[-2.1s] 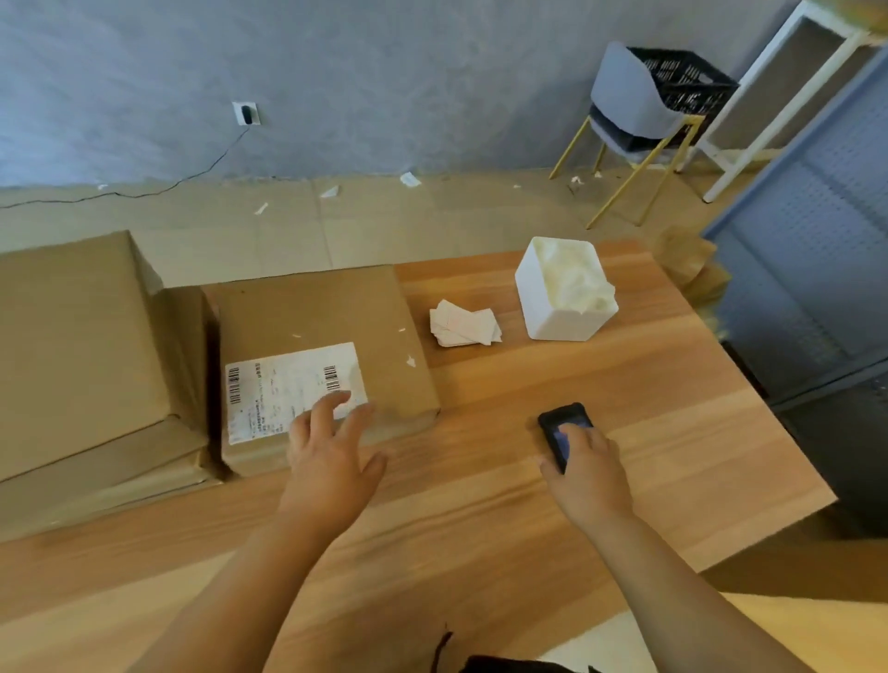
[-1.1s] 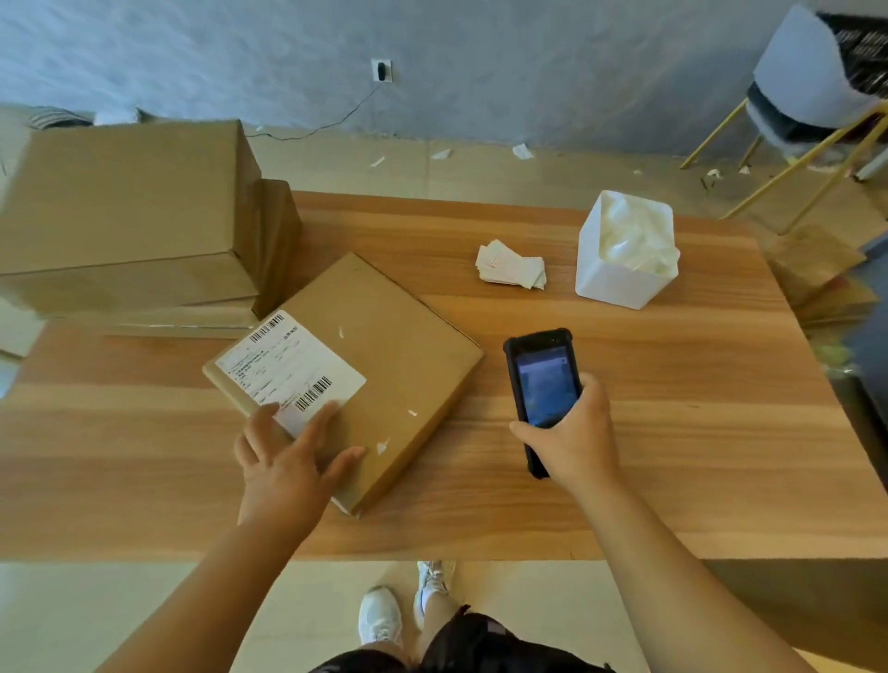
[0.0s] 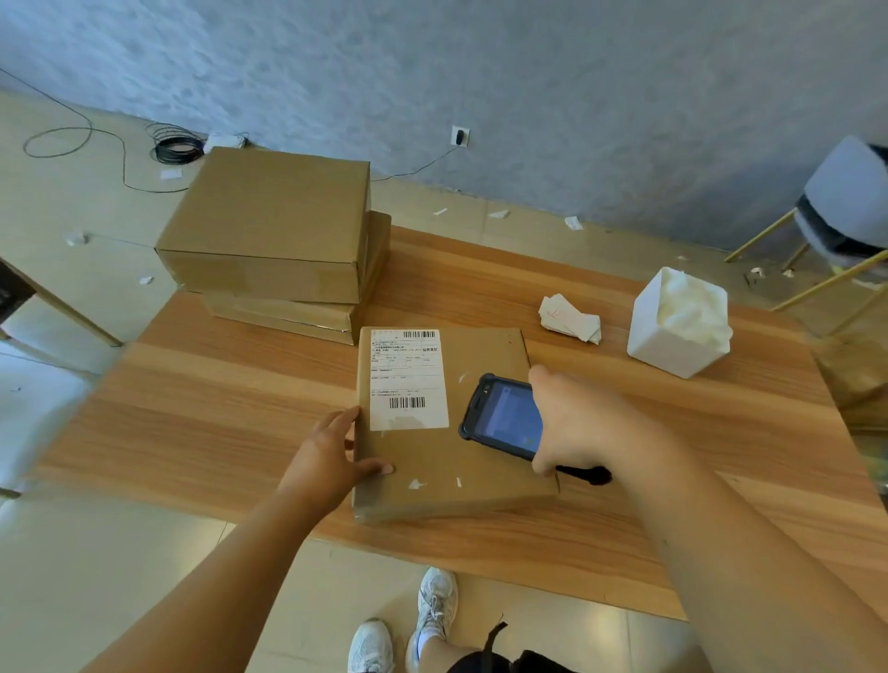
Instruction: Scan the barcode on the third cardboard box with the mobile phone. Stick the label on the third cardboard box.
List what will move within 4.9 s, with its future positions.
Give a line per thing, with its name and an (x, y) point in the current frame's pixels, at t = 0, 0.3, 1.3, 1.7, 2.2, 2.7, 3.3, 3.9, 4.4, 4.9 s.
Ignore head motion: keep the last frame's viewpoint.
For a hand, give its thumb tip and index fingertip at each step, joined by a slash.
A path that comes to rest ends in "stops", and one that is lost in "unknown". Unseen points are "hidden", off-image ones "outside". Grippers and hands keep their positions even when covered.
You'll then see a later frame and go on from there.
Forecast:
flat cardboard box with shipping label: (451, 419) (476, 426) (484, 436) stops
black mobile phone: (527, 427) (580, 435) (628, 468) stops
white sticker label with red print: (569, 318) (569, 318) (569, 318) (569, 318) (570, 316) (545, 285) (509, 314) (522, 309) (531, 310) (517, 301)
left hand: (391, 465)/(357, 402) (404, 450)/(393, 404) (488, 354)/(481, 322) (497, 344)/(475, 338) (496, 345)/(476, 339) (501, 319)/(490, 320) (480, 322)/(475, 321) (470, 316)/(484, 322) (482, 320)/(491, 334) (492, 317)/(501, 327)
right hand: (540, 467)/(541, 409) (553, 464)/(596, 426) (602, 376)/(619, 369) (575, 333)/(580, 320) (590, 328)/(581, 328) (577, 291)/(567, 288) (541, 324)/(543, 293) (539, 310)/(542, 271) (549, 306)/(559, 273) (516, 321)/(507, 317)

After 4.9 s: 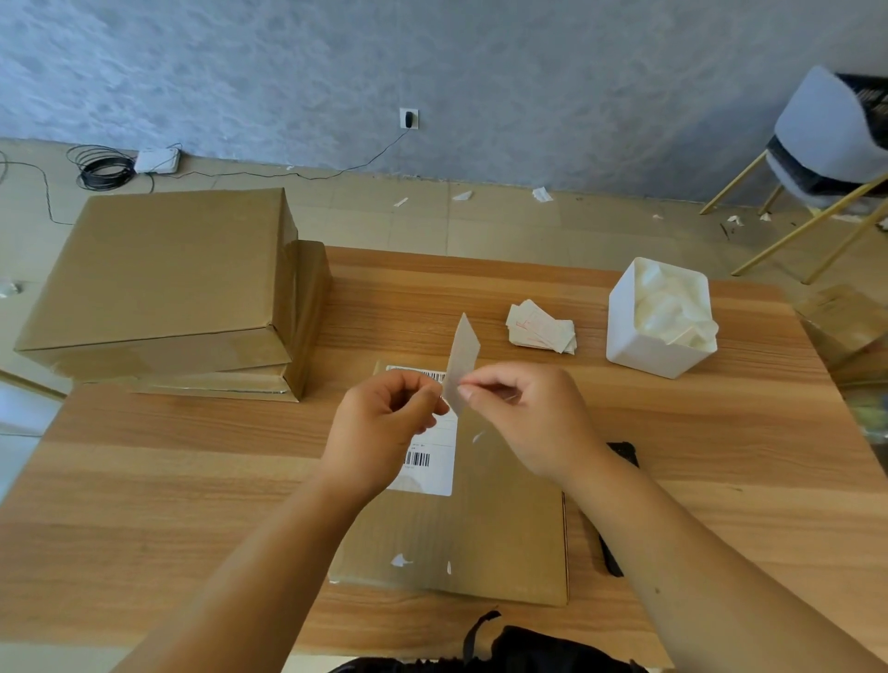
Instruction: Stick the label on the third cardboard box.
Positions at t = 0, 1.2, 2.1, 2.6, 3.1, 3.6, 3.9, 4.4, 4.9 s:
white sticker label with red print: (461, 361) (417, 364) (434, 360) (434, 352) (403, 352) (428, 377) (468, 379) (644, 393) (777, 379)
label backing paper: hidden hidden hidden hidden hidden hidden hidden (595, 383) (669, 302)
left hand: (432, 387)/(444, 400) (444, 399)/(467, 398) (439, 395)/(457, 395) (447, 397)/(461, 394) (433, 402)/(438, 409) (423, 412)/(428, 421) (477, 409)/(474, 417) (565, 367)/(568, 377) (661, 308)/(659, 313)
right hand: (462, 389)/(451, 384) (469, 387)/(461, 400) (469, 392)/(453, 394) (468, 391)/(453, 393) (445, 399)/(426, 403) (462, 408)/(447, 414) (484, 421)/(468, 421) (682, 400)/(673, 400) (803, 381)/(796, 390)

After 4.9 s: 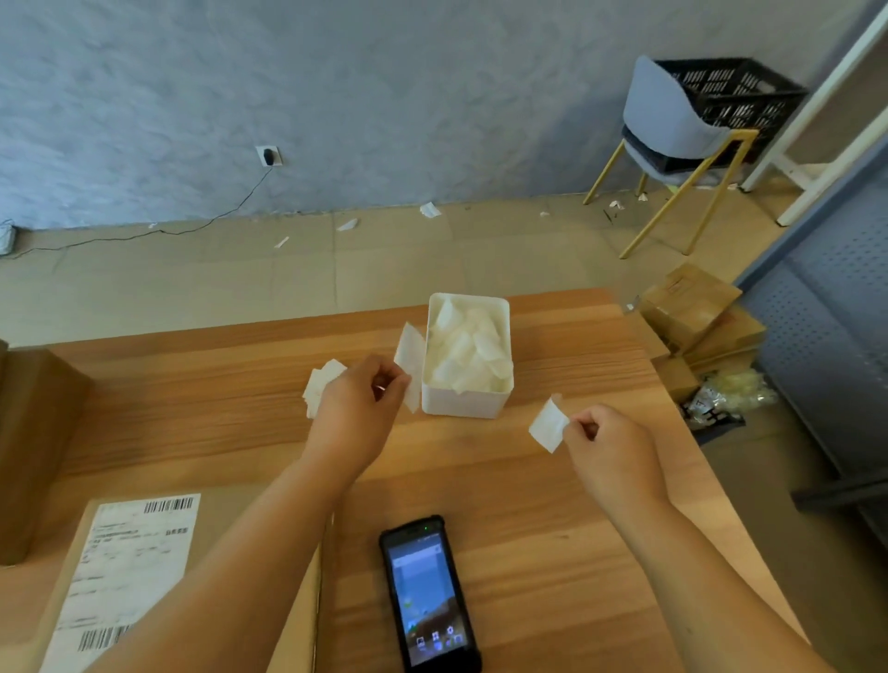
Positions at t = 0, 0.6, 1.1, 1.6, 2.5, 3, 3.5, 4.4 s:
flat cardboard box with shipping label: (187, 597) (187, 597) (187, 597) (187, 597) (187, 597) (187, 597) (187, 597) (197, 629)
white sticker label with red print: (549, 423) (551, 413) (425, 478) (257, 574) outside outside outside outside
label backing paper: (411, 364) (451, 354) hidden hidden hidden hidden hidden hidden
left hand: (402, 373)/(403, 378) (443, 335)/(442, 341) (429, 496)/(430, 469) (208, 572)/(214, 574) outside outside outside outside/(49, 645)
right hand: (572, 423)/(563, 436) (574, 416)/(563, 424) (438, 469)/(424, 478) (301, 565)/(279, 552) outside outside outside (281, 605)/(321, 566)

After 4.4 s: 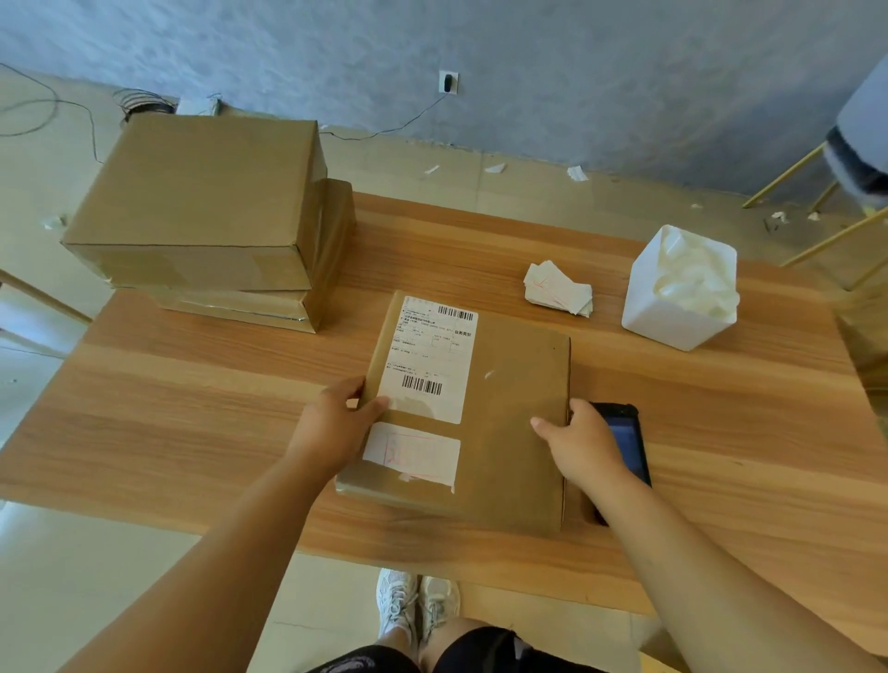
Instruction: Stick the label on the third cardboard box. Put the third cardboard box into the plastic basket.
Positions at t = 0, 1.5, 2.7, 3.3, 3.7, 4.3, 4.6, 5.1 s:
flat cardboard box with shipping label: (465, 409) outside outside outside outside outside stops
white sticker label with red print: (412, 454) outside outside hidden hidden hidden hidden hidden
left hand: (384, 394)/(377, 379) outside outside outside outside outside outside outside
right hand: (532, 413)/(550, 403) outside outside outside outside outside outside outside

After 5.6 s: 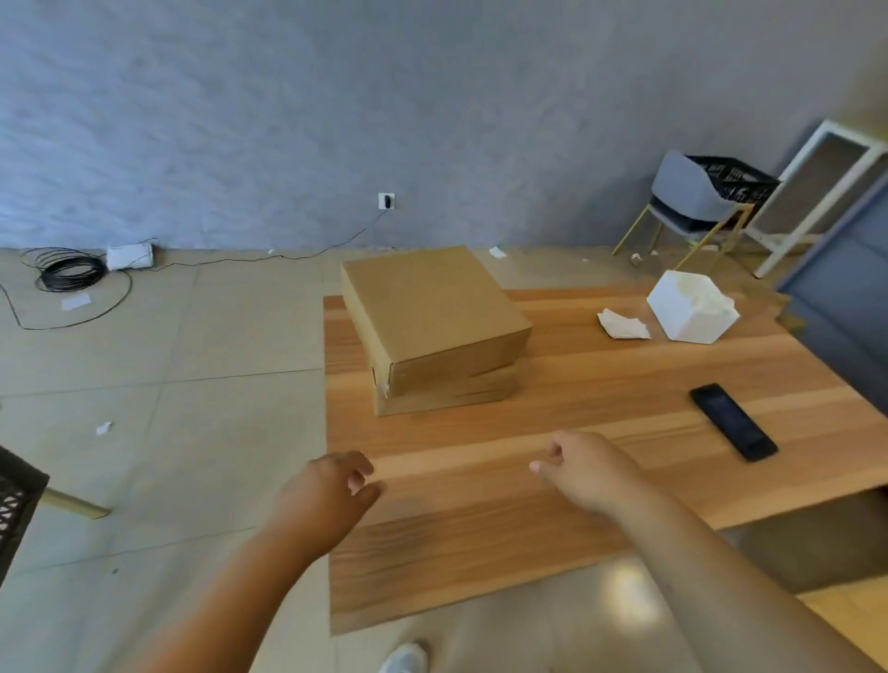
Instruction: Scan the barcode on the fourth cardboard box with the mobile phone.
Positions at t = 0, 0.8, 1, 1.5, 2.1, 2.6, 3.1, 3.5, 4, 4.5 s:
black mobile phone: (733, 422) (733, 422) (733, 422) (733, 422) (733, 422) (733, 422) (733, 422) (725, 420) (717, 395) (719, 368)
thick cardboard box with shipping label: (433, 314) (421, 322) (457, 303) (588, 345) (601, 422) (614, 396) (623, 398) stops
left hand: (385, 475)/(375, 466) (422, 378)/(392, 350) (475, 341)/(446, 289) (611, 302)/(569, 282) (623, 446)/(565, 391) (611, 394)/(574, 382) (605, 397)/(572, 385) (633, 396)/(603, 374) (633, 406)/(602, 388) (625, 430)/(589, 409)
right hand: (530, 459)/(548, 456) (517, 351)/(521, 323) (560, 309)/(558, 263) (692, 250)/(696, 250) (652, 384)/(637, 346) (677, 382)/(687, 360) (694, 399)/(702, 400) (714, 425)/(743, 399) (711, 407)/(730, 384) (749, 394)/(726, 353)

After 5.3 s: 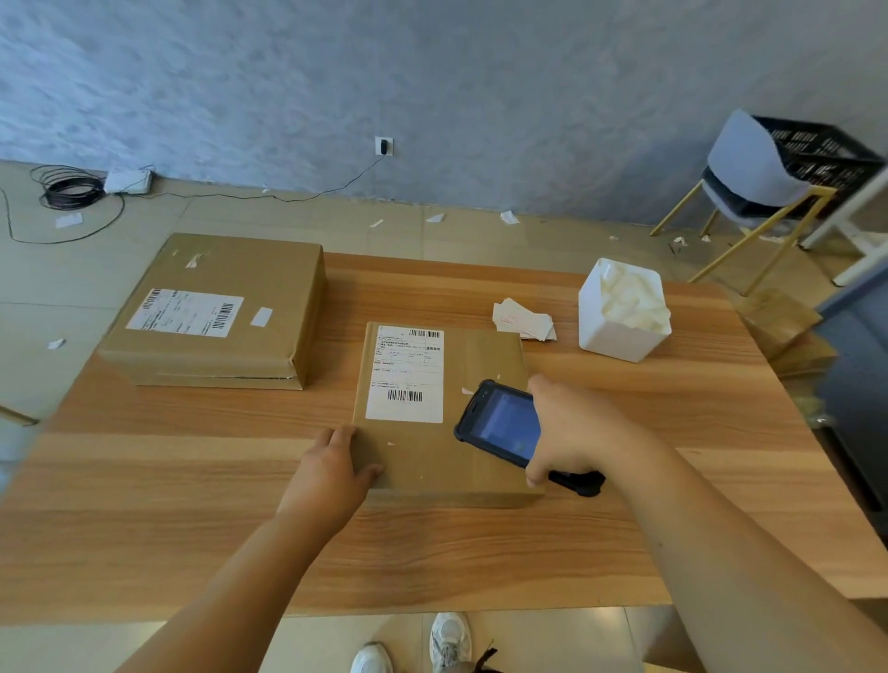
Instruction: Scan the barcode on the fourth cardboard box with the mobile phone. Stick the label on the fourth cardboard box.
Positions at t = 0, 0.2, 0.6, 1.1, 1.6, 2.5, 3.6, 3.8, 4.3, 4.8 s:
black mobile phone: (524, 436) (526, 438) (535, 430) (607, 477) (600, 468) stops
white sticker label with red print: hidden hidden hidden (528, 317) (528, 317) (530, 323) (486, 330) (481, 333) (483, 316) (482, 325)
left hand: (379, 462)/(355, 425) (379, 463)/(356, 428) (387, 455)/(372, 426) (455, 418)/(445, 392) (459, 385)/(444, 369) (468, 346)/(438, 347) (436, 331)/(449, 337) (430, 341)/(441, 347) (431, 335)/(438, 340) (424, 322)/(433, 326)
right hand: (532, 488)/(537, 421) (537, 488)/(536, 423) (522, 475)/(550, 418) (580, 479)/(626, 468) (565, 393)/(599, 391) (549, 326)/(553, 322) (504, 344)/(497, 346) (499, 345)/(494, 345) (509, 312)/(509, 313) (502, 312)/(506, 308)

